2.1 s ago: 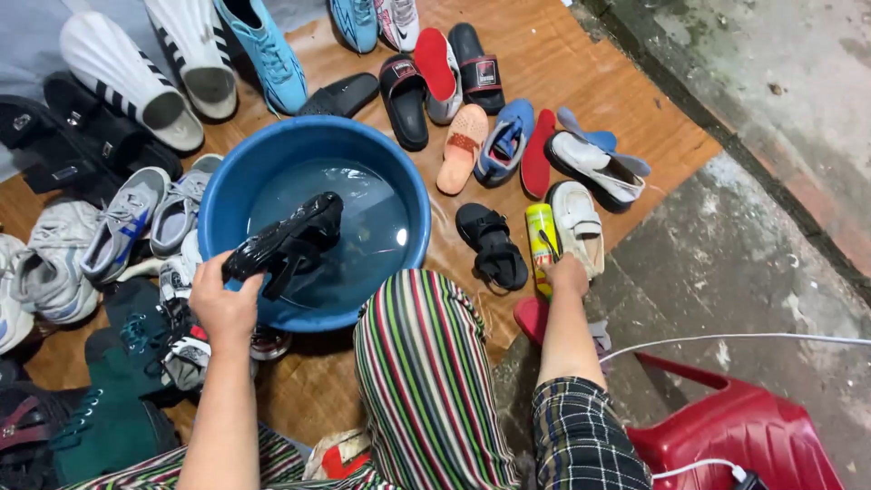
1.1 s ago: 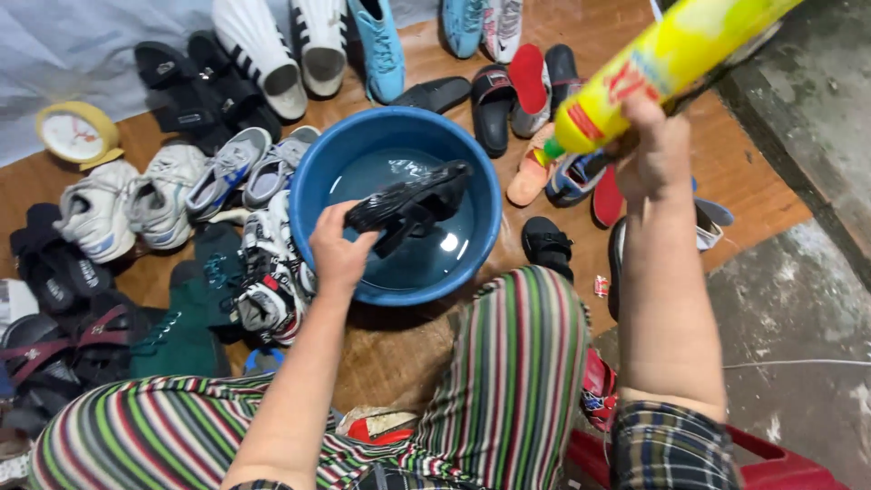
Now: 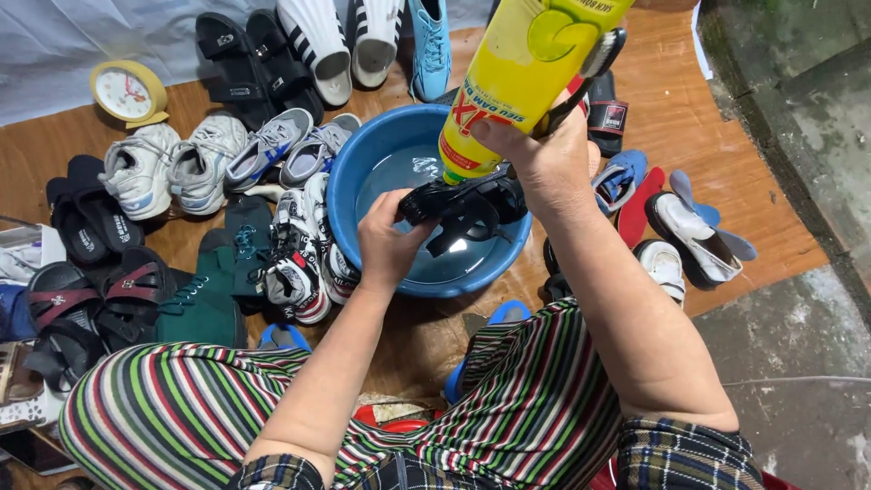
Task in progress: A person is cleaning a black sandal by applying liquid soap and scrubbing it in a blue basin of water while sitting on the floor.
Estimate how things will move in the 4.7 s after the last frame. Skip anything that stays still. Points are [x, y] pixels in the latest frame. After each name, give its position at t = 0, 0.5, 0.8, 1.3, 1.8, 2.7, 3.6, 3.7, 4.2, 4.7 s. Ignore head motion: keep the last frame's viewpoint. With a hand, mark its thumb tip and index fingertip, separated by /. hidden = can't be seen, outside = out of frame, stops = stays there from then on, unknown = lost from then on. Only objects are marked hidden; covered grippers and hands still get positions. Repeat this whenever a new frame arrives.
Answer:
black strap sandal: [465, 207] [459, 202] [453, 192] [449, 179] [453, 187] [450, 192] [430, 166] [427, 173] [446, 177] [427, 189]
yellow liquid soap bottle: [524, 75] [523, 72] [548, 67] [606, 49] [573, 58] [537, 71] [540, 74] [543, 79] [669, 51] [617, 291]
black toothbrush: [578, 88] [575, 89] [600, 80] [666, 72] [619, 79] [569, 99] [582, 100] [589, 95] [712, 74] [616, 253]
left hand: [436, 214]/[422, 195] [432, 212]/[415, 193] [423, 209]/[402, 188] [405, 202]/[386, 185] [413, 206]/[395, 189] [421, 207]/[405, 201] [399, 195]/[395, 200] [406, 200]/[401, 201] [414, 206]/[393, 204] [398, 213]/[380, 198]
right hand: [476, 123]/[496, 80] [477, 120]/[495, 78] [504, 110]/[517, 72] [554, 88]/[576, 49] [529, 101]/[547, 65] [484, 123]/[509, 83] [495, 126]/[507, 88] [498, 124]/[512, 83] [657, 60]/[642, 50] [603, 281]/[606, 306]

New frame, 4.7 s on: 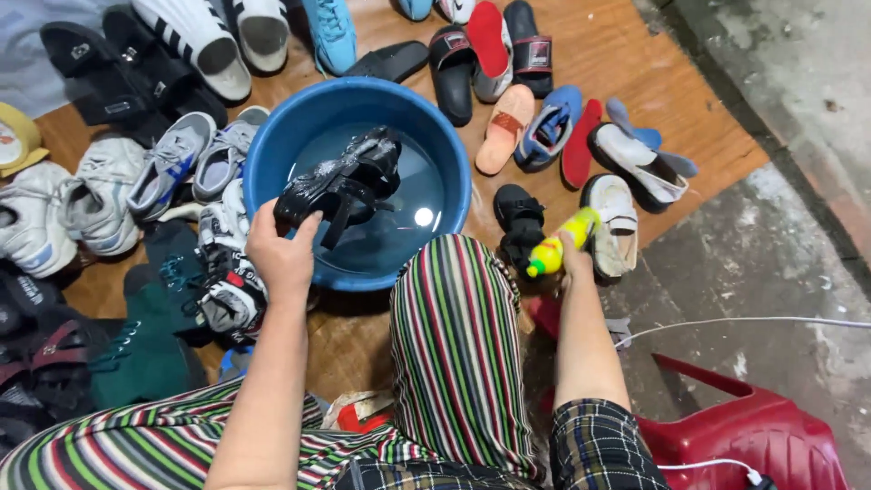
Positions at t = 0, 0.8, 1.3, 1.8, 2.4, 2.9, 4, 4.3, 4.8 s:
black strap sandal: [340, 181] [345, 182] [340, 181] [334, 179] [326, 176] [324, 185] [324, 189] [312, 180] [304, 177]
yellow liquid soap bottle: [563, 241] [554, 272] [553, 267] [499, 300] stops
black toothbrush: [549, 207] [532, 304] [559, 265] [568, 176] [367, 157] [342, 181] [381, 161] [374, 165] [362, 174]
left hand: [315, 213]/[289, 203] [320, 211]/[293, 200] [318, 211]/[289, 199] [313, 212]/[282, 199] [306, 206]/[273, 191] [308, 215]/[279, 197] [304, 214]/[273, 197] [292, 213]/[258, 197] [285, 212]/[250, 196]
right hand: [555, 229]/[563, 252] [571, 275]/[549, 284] [540, 273]/[551, 274] [558, 223]/[569, 194] [393, 197]/[384, 169] [375, 216]/[358, 193] [404, 197]/[394, 174] [407, 202]/[392, 174] [390, 211]/[372, 184]

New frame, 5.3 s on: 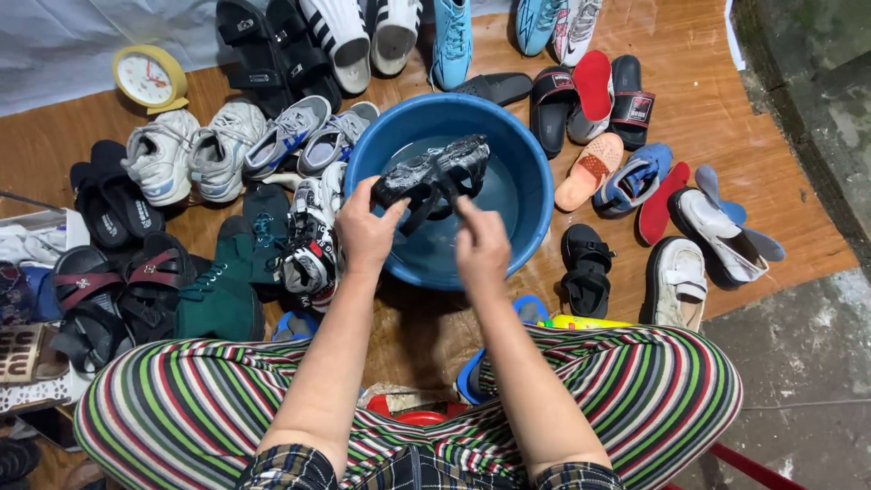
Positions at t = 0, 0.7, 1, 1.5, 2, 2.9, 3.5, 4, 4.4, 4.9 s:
black strap sandal: [431, 173] [426, 182] [413, 201] [429, 193] [423, 185] [419, 179] [428, 190] [455, 180] [435, 181] [443, 189]
black toothbrush: [448, 186] [435, 187] [426, 193] [480, 196] [451, 184] [474, 177] [492, 165] [529, 172] [501, 186] [492, 184]
left hand: [408, 201]/[383, 179] [405, 207]/[389, 179] [406, 205]/[389, 181] [406, 198]/[381, 179] [391, 193]/[368, 174] [373, 182]/[361, 180] [383, 188]/[374, 189] [447, 196]/[431, 189] [444, 183]/[448, 181] [436, 183]/[470, 185]
right hand: [466, 226]/[457, 200] [458, 232]/[449, 202] [454, 235]/[441, 206] [489, 228]/[489, 204] [469, 230]/[463, 201] [488, 219]/[483, 195] [482, 207]/[482, 197] [490, 208]/[497, 199] [474, 222]/[480, 210] [484, 214]/[484, 206]

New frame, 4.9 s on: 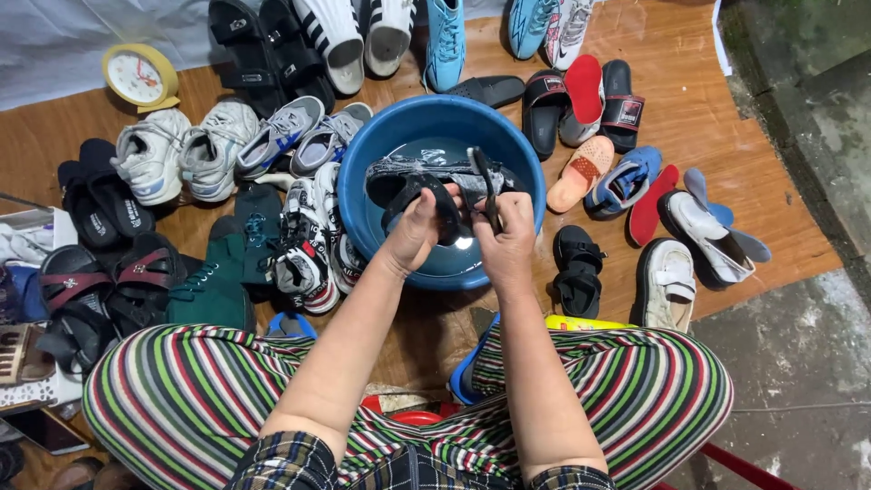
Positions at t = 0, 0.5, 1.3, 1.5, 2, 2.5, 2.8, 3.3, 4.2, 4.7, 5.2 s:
black strap sandal: [438, 188] [428, 183] [417, 191] [404, 189] [407, 183] [400, 183] [398, 185] [388, 186] [390, 182] [405, 185] [404, 186]
black toothbrush: [486, 184] [466, 209] [466, 185] [450, 207] [474, 184] [475, 182] [466, 182] [459, 181] [439, 194] [457, 187] [450, 187]
left hand: [431, 182]/[464, 184] [399, 164]/[430, 172] [392, 179]/[437, 178] [370, 170]/[422, 162] [383, 180]/[408, 182] [428, 197]/[417, 194] [430, 206]/[420, 199] [429, 219]/[427, 193] [418, 208]/[403, 170] [427, 220]/[416, 176] [410, 204]/[401, 172]
right hand: [479, 213]/[478, 205] [476, 238]/[468, 219] [494, 217]/[482, 189] [487, 232]/[471, 211] [491, 218]/[484, 186] [487, 218]/[486, 189] [477, 216]/[479, 188] [473, 220]/[468, 193] [458, 233]/[452, 206] [473, 224]/[468, 197] [470, 225]/[464, 198]

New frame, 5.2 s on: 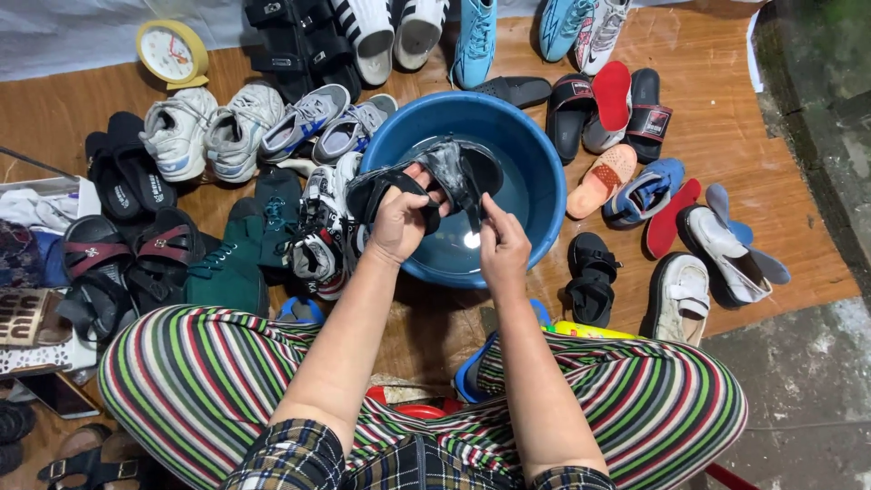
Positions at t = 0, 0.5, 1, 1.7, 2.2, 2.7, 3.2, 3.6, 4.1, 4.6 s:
black strap sandal: [426, 180] [429, 164] [446, 175] [414, 179] [416, 183] [420, 179] [415, 175] [420, 175] [420, 175] [427, 170]
black toothbrush: [472, 184] [449, 202] [468, 195] [483, 191] [479, 196] [481, 189] [504, 181] stops
left hand: [431, 198]/[424, 165] [384, 172]/[390, 180] [403, 178]/[413, 188] [435, 181]/[419, 169] [431, 178]/[419, 168] [433, 186]/[429, 182] [431, 188]/[425, 174] [419, 188]/[422, 176] [435, 187]/[433, 172] [465, 224]/[458, 207]
right hand: [489, 223]/[485, 196] [461, 233]/[459, 208] [475, 225]/[477, 200] [501, 215]/[502, 198] [495, 219]/[493, 206] [490, 216]/[491, 198] [510, 218]/[509, 206] [505, 215]/[506, 203] [513, 217]/[513, 203] [516, 209]/[515, 195]

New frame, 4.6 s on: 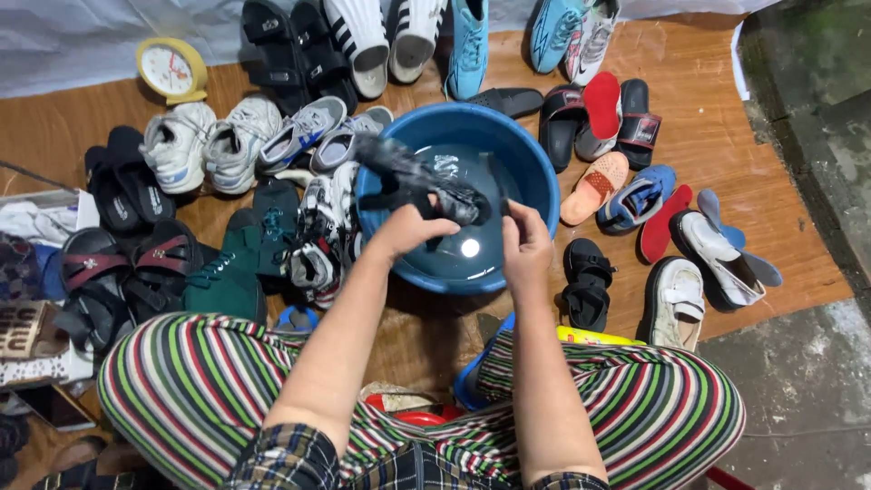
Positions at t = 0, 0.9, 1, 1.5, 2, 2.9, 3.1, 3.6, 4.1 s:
black strap sandal: [422, 180] [446, 185] [450, 194] [448, 191] [455, 202] [482, 211] [468, 204] [451, 187] [440, 168]
black toothbrush: [498, 184] [460, 217] [471, 213] [489, 195] [500, 185] [526, 187] [510, 188] [481, 192] [481, 199]
left hand: [460, 232]/[452, 216] [465, 253]/[429, 238] [459, 263]/[431, 247] [442, 267]/[423, 253] [447, 269]/[427, 259] [484, 246]/[476, 210] [488, 233]/[471, 199] [465, 222]/[444, 198] [435, 212]/[433, 186]
right hand: [510, 216]/[508, 203] [481, 232]/[479, 219] [490, 226]/[487, 213] [507, 218]/[506, 205] [516, 219]/[515, 202] [488, 223]/[514, 226] [473, 221]/[498, 211] [478, 231]/[473, 203] [501, 222]/[496, 209]

